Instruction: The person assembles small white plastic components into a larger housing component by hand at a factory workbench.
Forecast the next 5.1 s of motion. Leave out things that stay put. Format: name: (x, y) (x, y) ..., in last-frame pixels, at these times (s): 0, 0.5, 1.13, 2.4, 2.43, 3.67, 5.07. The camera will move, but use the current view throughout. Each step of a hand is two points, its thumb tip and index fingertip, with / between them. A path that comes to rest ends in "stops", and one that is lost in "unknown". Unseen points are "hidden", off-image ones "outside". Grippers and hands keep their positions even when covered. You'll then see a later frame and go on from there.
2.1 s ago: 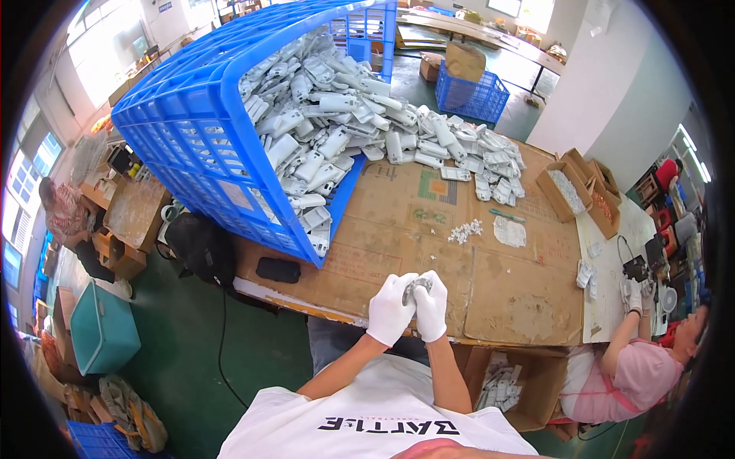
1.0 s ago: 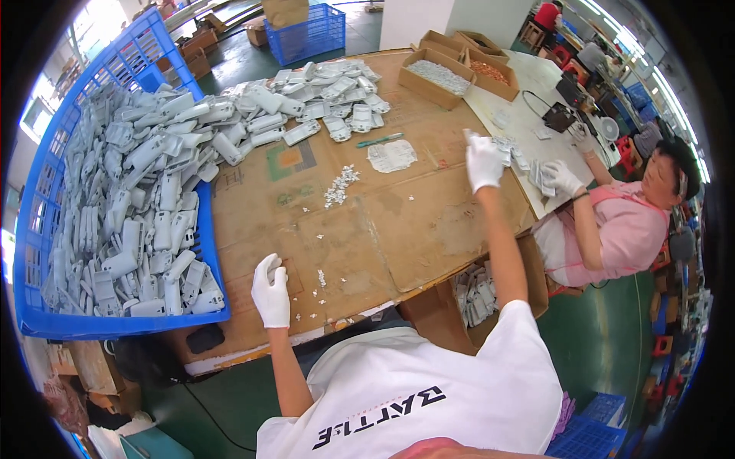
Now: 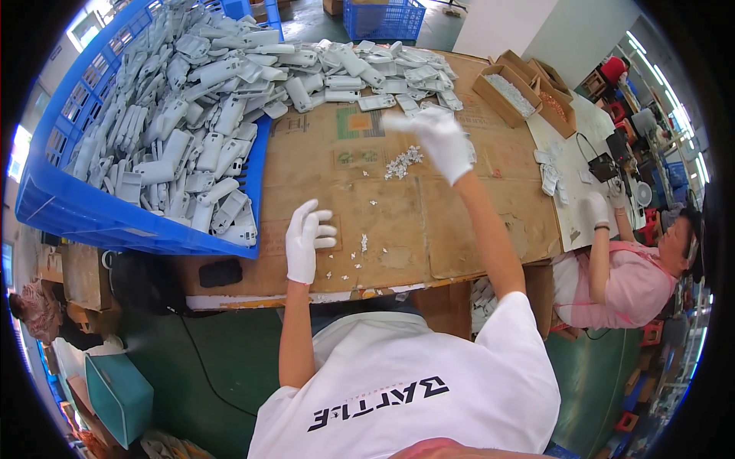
white plastic housing: (401, 122) (313, 230) (322, 228) (348, 242) (348, 240) (357, 242) (356, 241)
left hand: (320, 218)/(319, 205) (317, 234)/(314, 213) (328, 230)/(321, 217) (342, 238)/(332, 218) (345, 243)/(335, 224) (357, 245)/(351, 230) (349, 245)/(342, 231)
right hand: (423, 133)/(419, 131) (387, 198)/(385, 192) (371, 236)/(369, 235) (351, 240)/(355, 233) (351, 241)/(357, 234) (361, 237)/(351, 223) (360, 238)/(351, 233)

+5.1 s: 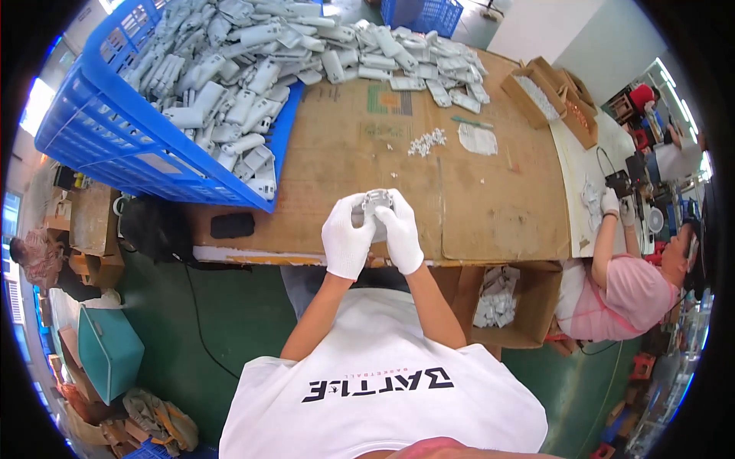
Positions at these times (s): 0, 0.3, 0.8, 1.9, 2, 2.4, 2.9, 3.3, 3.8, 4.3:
white plastic housing: (377, 210) (383, 213) (385, 209) (570, 182) stops
white plastic housing: (408, 83) (408, 83) (408, 83) (386, 105) (362, 112) (345, 154) (354, 173) (369, 199) (377, 191) (374, 190)
left hand: (368, 215)/(364, 201) (378, 218)/(375, 204) (377, 216)/(372, 200) (383, 115)/(383, 109) (372, 122)/(370, 109) (352, 164)/(340, 139) (352, 174)/(345, 161) (374, 202)/(361, 173) (375, 198)/(368, 171) (381, 195)/(374, 176)
right hand: (380, 210)/(372, 204) (383, 211)/(378, 207) (390, 217)/(394, 200) (560, 183)/(564, 178) (536, 171)/(539, 163) (430, 171)/(429, 165) (430, 162)/(426, 161) (432, 166)/(427, 163) (417, 168)/(415, 163) (383, 187)/(385, 182)

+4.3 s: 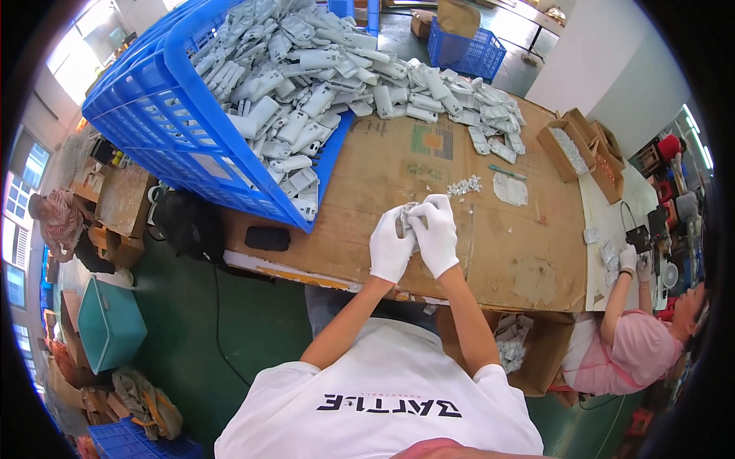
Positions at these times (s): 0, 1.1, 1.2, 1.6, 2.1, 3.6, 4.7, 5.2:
white plastic housing: (408, 221) (419, 242) (421, 243) (428, 235) (426, 230) (554, 205) (582, 216) (582, 216)
white plastic housing: (384, 101) (384, 101) (384, 101) (384, 101) (384, 101) (381, 99) (389, 180) (405, 199)
left hand: (412, 226)/(408, 208) (419, 239)/(416, 232) (420, 239)/(418, 232) (419, 236)/(420, 215) (417, 236)/(420, 216) (408, 123)/(398, 97) (385, 177)/(382, 167) (404, 191)/(407, 188)
right hand: (415, 219)/(418, 214) (425, 236)/(425, 232) (426, 236)/(426, 233) (432, 232)/(426, 226) (424, 229)/(422, 228) (546, 219)/(552, 205) (488, 196)/(487, 197) (487, 200)/(486, 198)

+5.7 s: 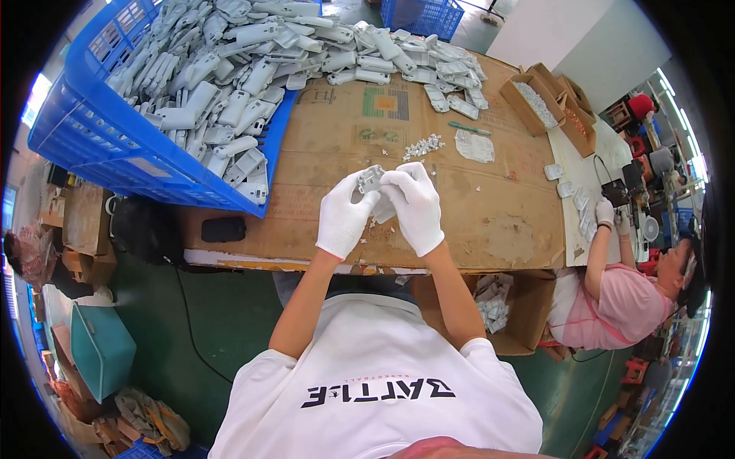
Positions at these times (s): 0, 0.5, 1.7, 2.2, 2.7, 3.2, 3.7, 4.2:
white plastic housing: (376, 190) (377, 203) (383, 195) (412, 181) (464, 174) (554, 169) stops
white plastic housing: (436, 98) (436, 98) (436, 98) (436, 98) (436, 98) (434, 101) (403, 115) (345, 174)
left hand: (375, 195)/(371, 174) (377, 200)/(378, 184) (380, 200)/(381, 184) (397, 191)/(400, 175) (460, 169)/(460, 168) (415, 106)/(425, 103) (396, 121)/(394, 122) (351, 178)/(337, 145)
right hand: (385, 187)/(387, 181) (382, 191)/(381, 177) (386, 192)/(377, 173) (404, 184)/(398, 168) (446, 184)/(463, 172) (541, 175)/(544, 170) (438, 151)/(437, 149) (446, 143)/(445, 142)

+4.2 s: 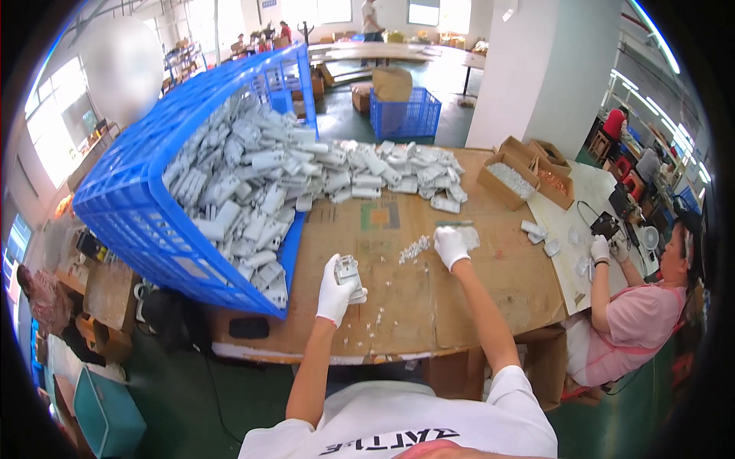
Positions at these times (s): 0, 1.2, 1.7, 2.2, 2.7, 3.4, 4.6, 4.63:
white plastic housing: (349, 278) (373, 288) (374, 290) (385, 290) (378, 282) (383, 284) (527, 221) (527, 221)
left hand: (356, 281)/(341, 254) (370, 288)/(369, 279) (372, 288)/(369, 282) (374, 291)/(373, 279) (371, 289)/(368, 269) (378, 290)/(374, 273) (313, 271)/(317, 257) (325, 274)/(331, 262)
right hand: (435, 237)/(434, 236) (376, 286)/(377, 273) (378, 286)/(376, 281) (382, 287)/(378, 281) (376, 283)/(371, 276) (382, 285)/(384, 273) (420, 271)/(430, 268) (418, 270)/(429, 268)

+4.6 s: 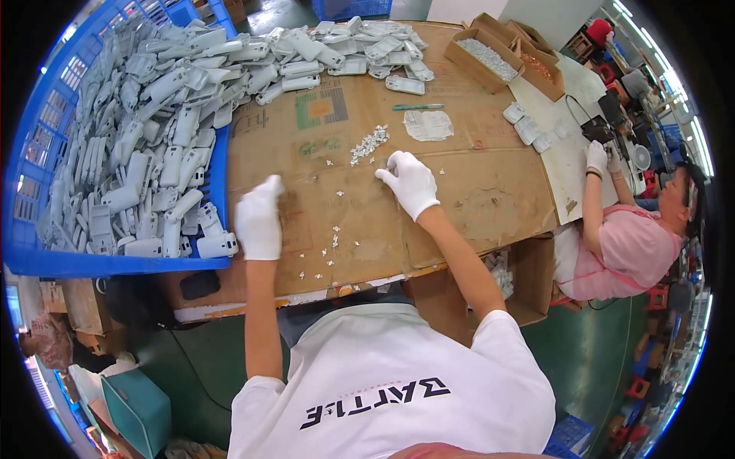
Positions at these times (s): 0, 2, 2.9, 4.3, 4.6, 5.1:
white plastic housing: (273, 189) (276, 272) (288, 276) (271, 289) (347, 237) (542, 150)
white plastic housing: (217, 246) (217, 246) (217, 246) (217, 246) (217, 246) (198, 252)
left hand: (267, 199)/(270, 183) (311, 197)/(321, 176) (326, 216)/(321, 196) (308, 235)/(298, 213) (350, 219)/(337, 194) (218, 231)/(217, 227)
right hand: (381, 173)/(394, 169) (325, 201)/(329, 189) (338, 209)/(334, 199) (334, 250)/(334, 231) (366, 235)/(366, 233) (534, 150)/(539, 148)

